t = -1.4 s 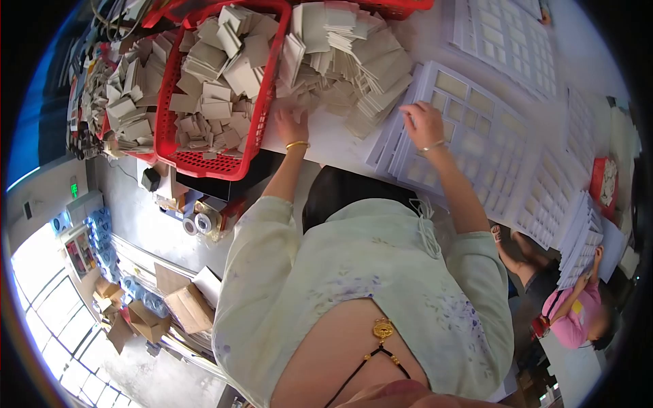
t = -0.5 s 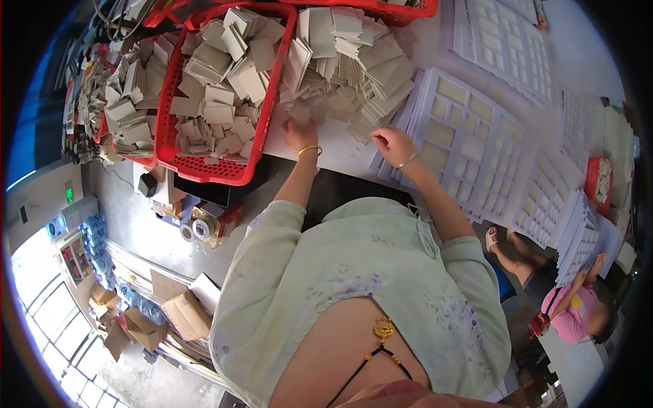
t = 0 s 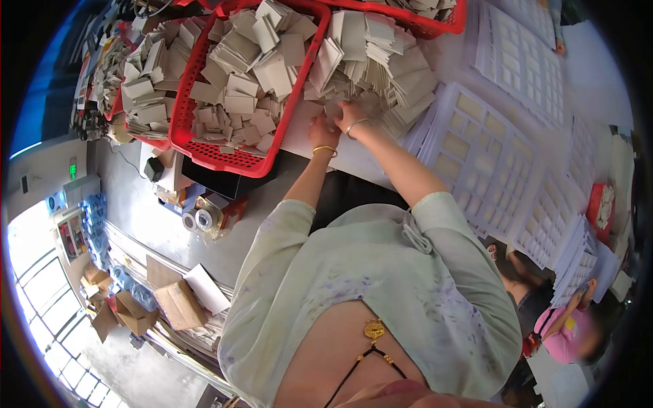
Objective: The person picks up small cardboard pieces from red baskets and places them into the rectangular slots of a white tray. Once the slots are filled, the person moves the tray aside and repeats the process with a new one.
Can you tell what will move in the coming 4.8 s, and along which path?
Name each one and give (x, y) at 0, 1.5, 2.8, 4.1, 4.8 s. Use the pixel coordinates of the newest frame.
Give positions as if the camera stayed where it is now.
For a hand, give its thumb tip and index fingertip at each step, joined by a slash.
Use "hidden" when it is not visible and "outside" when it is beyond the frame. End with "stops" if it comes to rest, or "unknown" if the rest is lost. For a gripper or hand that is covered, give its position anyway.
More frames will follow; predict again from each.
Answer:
white slotted tray: (483, 158) (483, 158) (484, 168) (495, 171) (555, 221)
small cardboard square: (317, 114) (440, 180) (437, 187) (434, 186) hidden
small cardboard square: (334, 110) (457, 195) (452, 194) (452, 194) hidden
left hand: (338, 126)/(325, 115) (435, 175)/(440, 167) (431, 182)/(441, 182) (418, 178)/(434, 182) (423, 171)/(439, 162)
right hand: (336, 118)/(339, 104) (461, 196)/(462, 192) (486, 209)/(490, 205) (529, 244)/(529, 240) (572, 282)/(569, 286)

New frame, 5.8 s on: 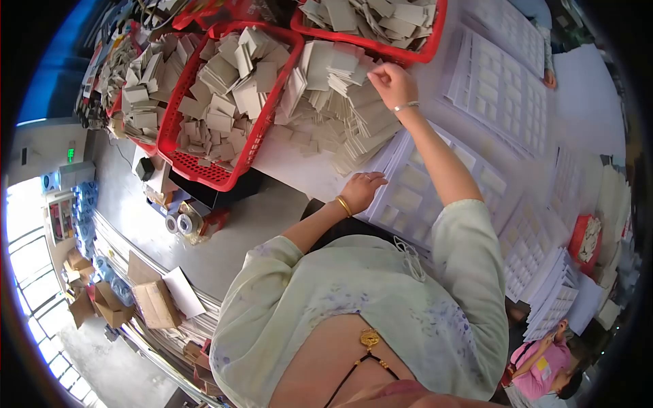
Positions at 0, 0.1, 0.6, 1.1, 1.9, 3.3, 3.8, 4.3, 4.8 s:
long cardboard strip: hidden hidden (354, 49) (496, 157) (491, 181) (489, 179) hidden hidden hidden
large cardboard rectangle: hidden hidden hidden hidden hidden hidden hidden (405, 14) (429, 160)
large cardboard rectangle: hidden hidden hidden hidden hidden hidden hidden (407, 16) (442, 159)
left hand: (371, 190)/(384, 183) (363, 188)/(376, 179) (347, 183)/(360, 173) (383, 201)/(398, 194) (382, 200)/(394, 189) (379, 197)/(391, 187) (345, 173)/(355, 162) (346, 152)/(352, 142) (421, 155)/(418, 157)
right hand: (366, 77)/(378, 76) (344, 68)/(362, 59) (360, 53)/(364, 49) (508, 180)/(511, 176) (506, 193)/(511, 186) (503, 171)/(502, 165) (375, 25)/(385, 22) (427, 24)/(428, 26) (438, 172)/(438, 172)

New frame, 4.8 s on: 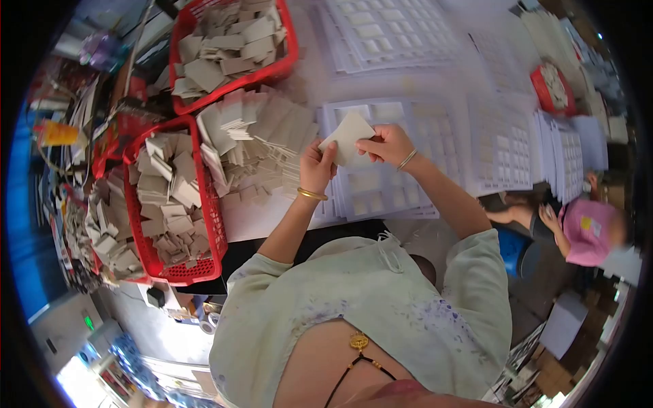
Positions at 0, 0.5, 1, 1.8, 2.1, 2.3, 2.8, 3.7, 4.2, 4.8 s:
large cardboard rectangle: (345, 141) (399, 164) (403, 175) (352, 115) (354, 115) (355, 114) (356, 113) hidden hidden hidden
large cardboard rectangle: (355, 131) hidden hidden (393, 111) (389, 109) (387, 110) (385, 111) hidden hidden hidden
left hand: (334, 142)/(335, 145) (384, 165)/(383, 169) (388, 173)/(385, 169) (340, 109)/(337, 107) (342, 109)/(341, 106) (342, 108)/(341, 105) (343, 127)/(349, 121) (177, 239)/(175, 236) (190, 249)/(190, 247) (182, 237)/(178, 231)
right hand: (359, 144)/(360, 144) (422, 201)/(427, 201) (443, 179)/(439, 176) (405, 103)/(401, 103) (400, 102)/(397, 101) (398, 103)/(395, 102) (399, 121)/(392, 118) (290, 131)/(282, 129) (199, 240)/(196, 236) (194, 215)/(192, 211)

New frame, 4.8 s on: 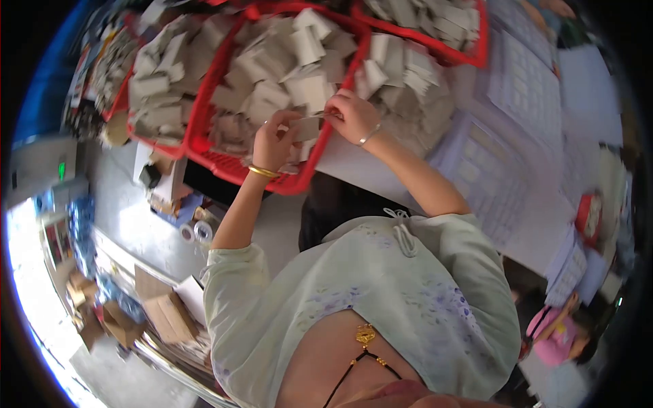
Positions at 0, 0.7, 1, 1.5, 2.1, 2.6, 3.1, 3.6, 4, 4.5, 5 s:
small cardboard piece: (304, 130) (472, 149) (469, 148) (468, 150) (470, 149) hidden hidden hidden hidden (470, 149) (470, 149)
small cardboard piece: (320, 115) (490, 166) (479, 156) (477, 156) (480, 156) hidden hidden hidden hidden (480, 157) (480, 157)
small cardboard piece: hidden hidden hidden hidden hidden hidden hidden hidden (260, 147) (411, 136) (491, 164)
small cardboard piece: hidden hidden hidden hidden hidden hidden hidden hidden hidden (432, 126) (523, 191)
left hand: (300, 130)/(299, 120) (476, 146)/(477, 143) (476, 143)/(477, 141) (474, 145)/(475, 142) (462, 155)/(469, 154) (329, 123)/(330, 117) (286, 164)/(289, 157) (271, 165)/(271, 161) (248, 146)/(246, 138) (403, 133)/(403, 124) (495, 158)/(496, 156)
right hand: (331, 117)/(332, 112) (500, 169)/(500, 166) (489, 156)/(488, 152) (485, 154)/(485, 150) (484, 168)/(482, 163) (479, 148)/(476, 141) (306, 129)/(304, 125) (297, 149)/(291, 141) (290, 144)/(289, 141) (436, 132)/(443, 120) (529, 195)/(531, 192)

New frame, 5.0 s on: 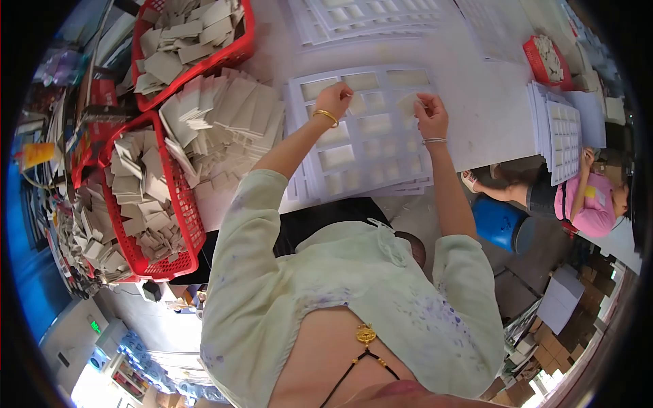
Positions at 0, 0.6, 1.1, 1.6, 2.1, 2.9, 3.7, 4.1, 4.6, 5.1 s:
small cardboard piece: (407, 104) (379, 100) stops
medium cardboard rectangle: hidden hidden hidden hidden hidden hidden (163, 177) (152, 211) (280, 197) (322, 179)
medium cardboard rectangle: hidden hidden hidden hidden hidden hidden hidden hidden (283, 197) (340, 174)
left hand: (348, 97)/(349, 93) (350, 95)/(352, 94) (348, 108)/(357, 102) (352, 126)/(361, 120) (284, 169)/(286, 162) (157, 200)/(152, 202) (167, 182)/(158, 185) (151, 209)/(145, 212) (266, 211)/(264, 196) (305, 180)/(305, 175)
right hand: (415, 103)/(418, 96) (386, 93)/(384, 89) (380, 93)/(376, 91) (378, 96)/(376, 94) (385, 108)/(377, 103) (352, 116)/(349, 102) (337, 133)/(333, 122) (306, 146)/(299, 136) (280, 182)/(278, 190) (349, 161)/(348, 168)

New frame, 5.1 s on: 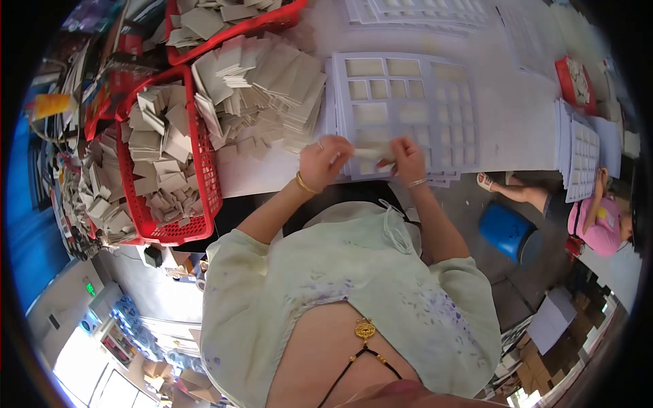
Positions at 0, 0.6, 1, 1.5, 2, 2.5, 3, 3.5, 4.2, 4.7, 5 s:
medium cardboard rectangle: (365, 153) (374, 138) stops
medium cardboard rectangle: (380, 152) (417, 109) (373, 113) (369, 113) stops
small cardboard square: hidden hidden hidden hidden hidden hidden hidden (222, 159) (340, 153) (366, 164) (367, 162)
small cardboard square: hidden hidden hidden hidden hidden hidden hidden (251, 141) (378, 116) (391, 162) (387, 161)
left hand: (348, 152)/(350, 147) (366, 129)/(368, 129) (355, 140)/(358, 133) (352, 151)/(360, 143) (349, 156)/(361, 147) (271, 156)/(268, 148) (244, 157)/(239, 146) (239, 165)/(232, 161) (334, 155)/(334, 145) (367, 157)/(369, 152) (366, 154)/(367, 152)
right hand: (392, 140)/(390, 147) (429, 113)/(434, 106) (388, 109)/(387, 102) (382, 107)/(382, 101) (392, 118)/(384, 112) (377, 114)/(369, 105) (255, 146)/(256, 144) (262, 149)/(262, 148) (385, 115)/(384, 109) (397, 159)/(398, 150) (389, 156)/(388, 151)

